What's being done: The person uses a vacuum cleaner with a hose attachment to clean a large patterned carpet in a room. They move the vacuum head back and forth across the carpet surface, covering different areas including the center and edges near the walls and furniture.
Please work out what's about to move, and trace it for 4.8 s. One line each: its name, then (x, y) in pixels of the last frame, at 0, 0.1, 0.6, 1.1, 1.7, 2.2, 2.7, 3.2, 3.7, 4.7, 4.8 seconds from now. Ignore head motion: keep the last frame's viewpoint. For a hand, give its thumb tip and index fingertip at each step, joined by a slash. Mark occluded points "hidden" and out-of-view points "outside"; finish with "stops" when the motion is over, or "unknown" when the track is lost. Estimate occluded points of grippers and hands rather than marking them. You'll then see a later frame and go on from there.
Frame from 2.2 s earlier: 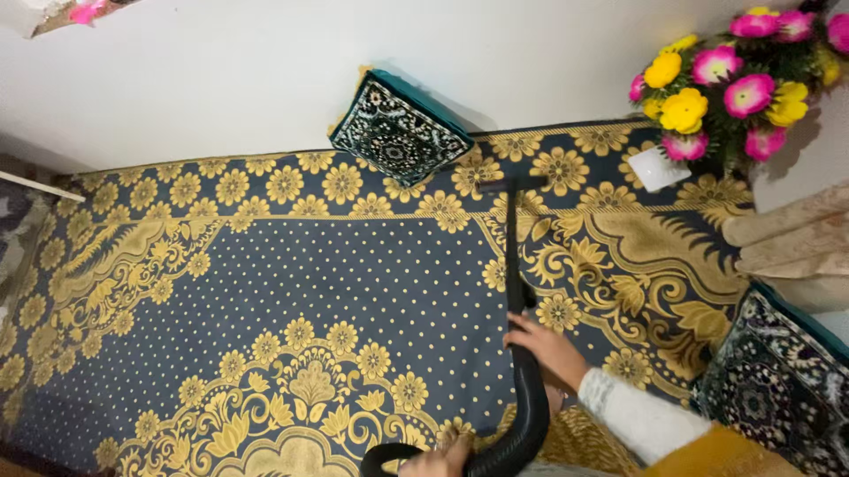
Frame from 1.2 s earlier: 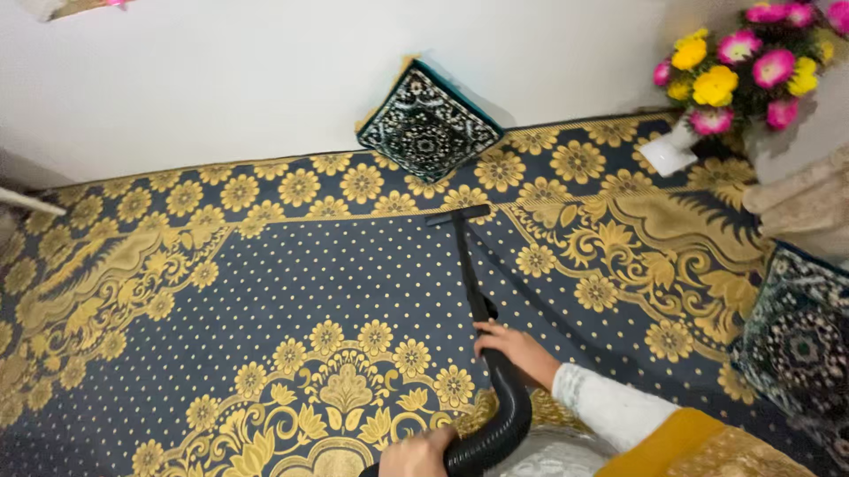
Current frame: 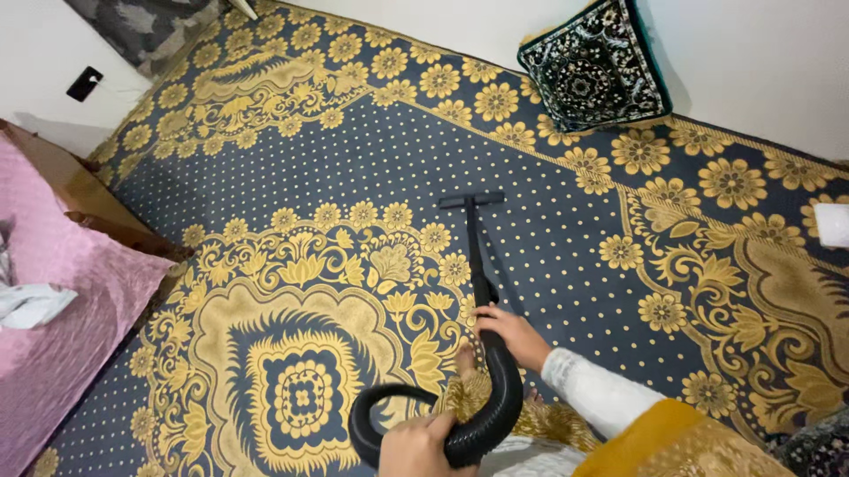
black vacuum hose with wand and floor head: (482, 291) (476, 307) (428, 271) (368, 221) (370, 162) (367, 115) (343, 75) (306, 51) (306, 74) (311, 103) (309, 109)
left hand: (460, 453)/(454, 427) (447, 454)/(446, 434) (400, 405)/(401, 393) (333, 343)/(327, 322) (334, 252)/(329, 244) (328, 195)/(323, 183) (293, 135)/(291, 126) (244, 107)/(248, 98) (240, 125)/(246, 115) (251, 163)/(243, 150) (250, 166)/(244, 157)
right hand: (489, 340)/(478, 332) (487, 357)/(477, 351) (434, 319)/(428, 313) (379, 273)/(377, 266) (389, 214)/(387, 210) (376, 162)/(372, 156) (360, 127)/(352, 122) (316, 102)/(310, 94) (308, 116)/(304, 109) (316, 144)/(312, 140) (313, 143)/(309, 142)

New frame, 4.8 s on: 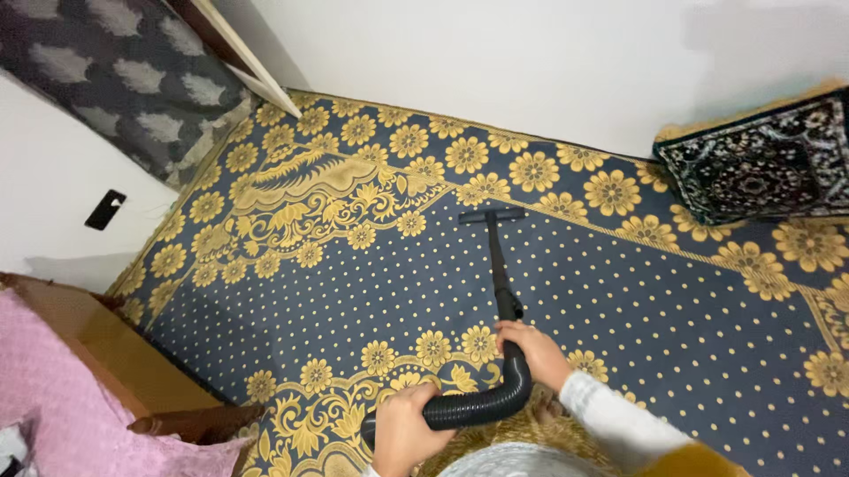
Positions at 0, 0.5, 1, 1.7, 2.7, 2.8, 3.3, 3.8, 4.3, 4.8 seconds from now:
black vacuum hose with wand and floor head: (505, 303) (467, 342) (473, 392) (539, 445) outside outside outside outside outside outside
left hand: (453, 421)/(437, 402) (393, 466)/(388, 436) outside/(397, 452) outside outside outside outside outside outside outside
right hand: (507, 345)/(500, 343) (467, 390)/(460, 383) (459, 448)/(456, 444) outside outside outside outside outside outside outside

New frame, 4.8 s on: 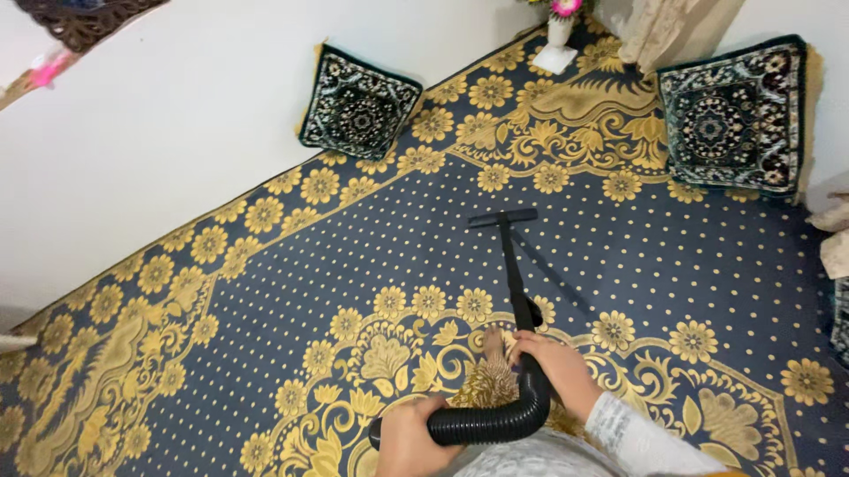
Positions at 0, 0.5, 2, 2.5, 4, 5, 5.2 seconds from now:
black vacuum hose with wand and floor head: (521, 311) (531, 234) (618, 162) (608, 166) (466, 251) (381, 244) (363, 268)
left hand: (459, 445)/(448, 410) (460, 337)/(459, 313) (584, 272)/(571, 247) (595, 293)/(577, 277) (494, 389)/(471, 366) (434, 365)/(426, 351) (419, 382)/(410, 372)
right hand: (530, 362)/(518, 360) (535, 285)/(525, 282) (609, 225)/(601, 219) (605, 229)/(600, 223) (472, 285)/(468, 262) (402, 276)/(389, 268) (387, 296)/(375, 292)

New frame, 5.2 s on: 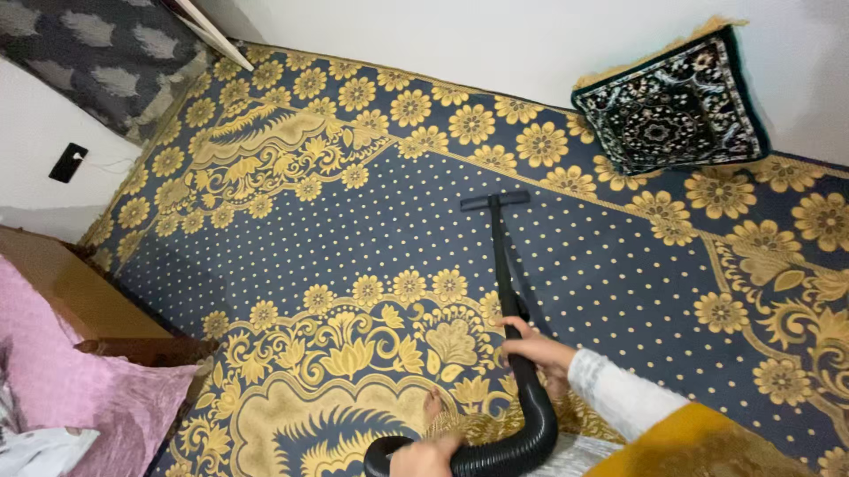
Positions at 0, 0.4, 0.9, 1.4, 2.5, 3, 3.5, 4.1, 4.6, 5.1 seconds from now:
black vacuum hose with wand and floor head: (509, 302) (432, 314) (396, 352) (416, 416) outside outside outside outside outside outside
left hand: (457, 461)/(459, 438) (348, 458)/(346, 428) (270, 470)/(271, 447) outside outside outside outside outside outside outside
right hand: (504, 348)/(498, 324) (430, 351)/(435, 338) (401, 372)/(407, 363) (433, 457)/(432, 411) outside outside outside outside outside outside

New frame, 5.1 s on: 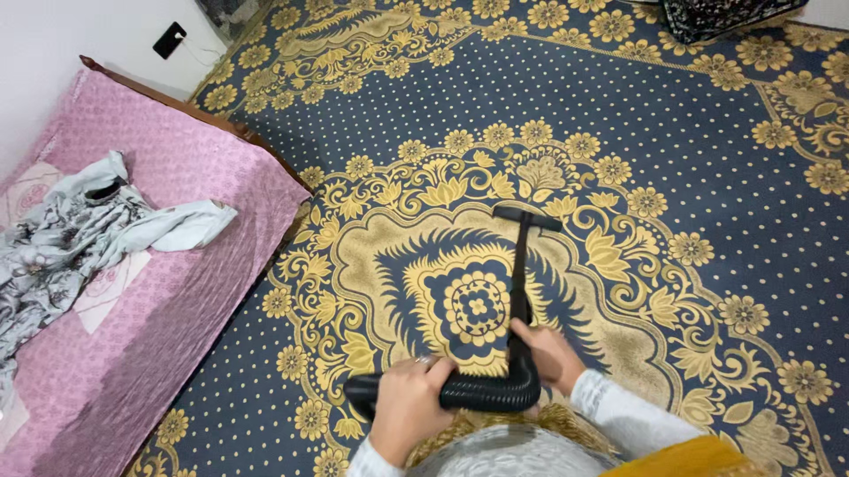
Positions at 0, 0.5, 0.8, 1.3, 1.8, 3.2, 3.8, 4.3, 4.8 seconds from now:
black vacuum hose with wand and floor head: (519, 306) (432, 316) (396, 305) (367, 270) (357, 208) (236, 296) (244, 301) (293, 322) (343, 325)
left hand: (451, 398)/(452, 371) (350, 424)/(351, 389) (325, 404)/(326, 378) (309, 370)/(305, 338) (297, 290)/(300, 262) (125, 374)/(134, 345) (147, 377)/(156, 351) (199, 397)/(204, 374) (227, 377)/(232, 359)
right hand: (509, 351)/(507, 328) (436, 361)/(432, 339) (399, 345)/(394, 321) (374, 315)/(375, 295) (370, 253)/(366, 235) (239, 343)/(250, 323) (245, 345)/(251, 319) (297, 361)/(296, 339) (338, 366)/(348, 337)

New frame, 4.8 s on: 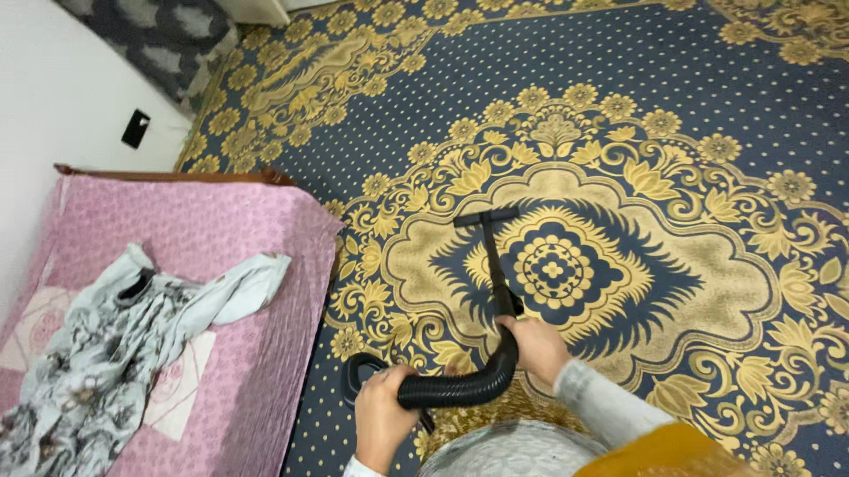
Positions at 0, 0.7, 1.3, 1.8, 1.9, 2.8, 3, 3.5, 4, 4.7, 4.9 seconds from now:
black vacuum hose with wand and floor head: (503, 301) (553, 241) (559, 190) (573, 198) (572, 189) (578, 182) (590, 162) (677, 142) (750, 130) (802, 85) (820, 66)
left hand: (413, 399)/(413, 376) (449, 285)/(452, 261) (497, 295)/(497, 270) (515, 290)/(509, 268) (518, 284)/(515, 258) (503, 241)/(503, 223) (504, 215)/(507, 201) (606, 199)/(609, 187) (666, 179)/(673, 163) (708, 114)/(716, 98) (712, 100)/(717, 90)
right hand: (507, 350)/(500, 319) (554, 291)/(549, 261) (566, 231)/(556, 209) (574, 244)/(564, 218) (573, 237)/(565, 210) (579, 228)/(569, 205) (580, 201)/(578, 184) (668, 182)/(659, 170) (734, 173)/(722, 156) (777, 136)/(772, 115) (794, 108)/(787, 96)

